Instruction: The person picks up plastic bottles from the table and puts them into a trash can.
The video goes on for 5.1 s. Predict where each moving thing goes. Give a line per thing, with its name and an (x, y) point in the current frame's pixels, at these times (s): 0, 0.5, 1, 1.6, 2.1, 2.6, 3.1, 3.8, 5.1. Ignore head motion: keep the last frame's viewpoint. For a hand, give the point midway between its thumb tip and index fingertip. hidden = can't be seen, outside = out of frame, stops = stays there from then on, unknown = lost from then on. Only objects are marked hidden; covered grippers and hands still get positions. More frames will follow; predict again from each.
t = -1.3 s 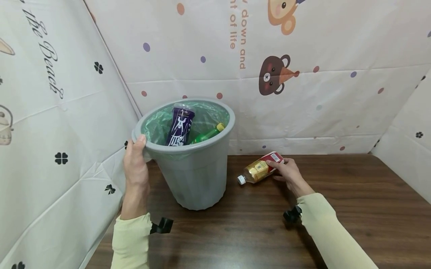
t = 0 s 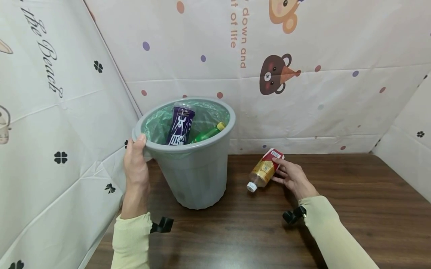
plastic bottle with red and gold label: (265, 169) (263, 163) (260, 155) (256, 144) (255, 137) (253, 130) (249, 120) (238, 110) (207, 124)
right hand: (279, 160) (276, 152) (273, 142) (270, 130) (270, 122) (272, 115) (272, 105) (261, 98) (246, 105)

